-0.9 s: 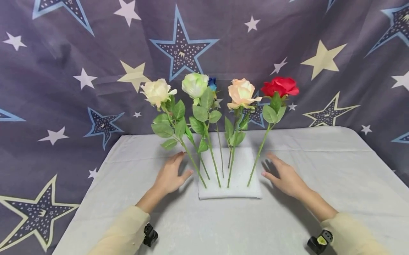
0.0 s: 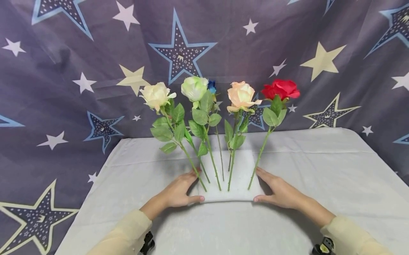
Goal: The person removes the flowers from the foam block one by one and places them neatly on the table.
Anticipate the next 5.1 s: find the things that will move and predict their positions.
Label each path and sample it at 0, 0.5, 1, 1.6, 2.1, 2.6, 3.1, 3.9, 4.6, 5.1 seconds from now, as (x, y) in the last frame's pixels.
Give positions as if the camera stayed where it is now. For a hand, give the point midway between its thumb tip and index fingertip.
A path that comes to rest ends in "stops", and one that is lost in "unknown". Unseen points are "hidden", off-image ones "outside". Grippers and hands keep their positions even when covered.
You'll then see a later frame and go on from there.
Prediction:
white foam block: (229, 177) (229, 177) (226, 177) (217, 177) (206, 178) (195, 178) (187, 178) (182, 176) stops
red rose: (271, 126) (271, 126) (267, 126) (256, 127) (241, 128) (229, 128) (220, 129) (214, 128) stops
large peach rose: (236, 130) (237, 130) (234, 129) (222, 131) (208, 131) (197, 132) (189, 132) (183, 132) stops
left hand: (198, 183) (200, 185) (198, 185) (188, 186) (178, 186) (169, 187) (162, 187) (158, 186) (158, 187) (158, 183)
right hand: (250, 182) (249, 186) (245, 187) (235, 187) (224, 187) (213, 187) (205, 187) (199, 188) stops

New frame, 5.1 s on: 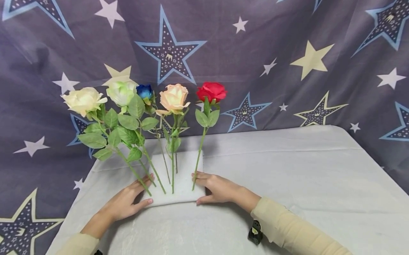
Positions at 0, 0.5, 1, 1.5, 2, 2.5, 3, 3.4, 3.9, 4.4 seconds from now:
right hand: (191, 190) (190, 191) (197, 186) (206, 176) (207, 153) (197, 153) (192, 155) (191, 157) (192, 155) (192, 153)

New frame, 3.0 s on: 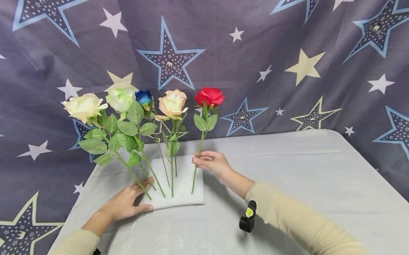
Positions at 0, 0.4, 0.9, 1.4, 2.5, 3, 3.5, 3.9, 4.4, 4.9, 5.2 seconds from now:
red rose: (204, 132) (201, 132) (201, 130) (203, 128) (219, 124) (236, 131) (257, 136) (274, 144) (292, 155) (301, 159) (303, 160)
right hand: (191, 158) (190, 160) (191, 158) (191, 156) (208, 153) (228, 157) (249, 157) (270, 162) (291, 169) (299, 171) (300, 172)

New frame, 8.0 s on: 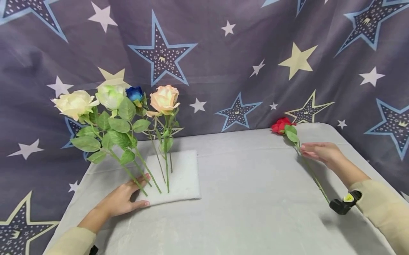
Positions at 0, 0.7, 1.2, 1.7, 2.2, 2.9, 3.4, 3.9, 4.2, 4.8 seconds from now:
right hand: (295, 147) (245, 139) (216, 141) (194, 147) (173, 156) (162, 164) (164, 167) stops

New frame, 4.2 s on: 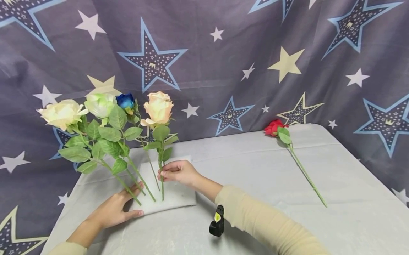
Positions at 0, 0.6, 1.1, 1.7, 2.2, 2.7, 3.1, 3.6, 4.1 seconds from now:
large peach rose: (162, 143) (163, 144) (164, 143) (166, 141) (160, 143) (164, 138) (190, 140) (207, 141) (220, 145)
right hand: (158, 173) (159, 172) (158, 173) (160, 169) (155, 173) (162, 167) (185, 167) (201, 167) (214, 170)

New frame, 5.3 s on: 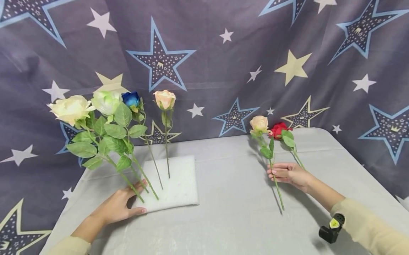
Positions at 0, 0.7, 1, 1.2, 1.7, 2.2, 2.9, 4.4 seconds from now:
large peach rose: (268, 154) (281, 156) stops
right hand: (265, 169) (274, 169) (279, 170) (281, 170) (282, 167) (277, 161) (229, 143) (139, 170)

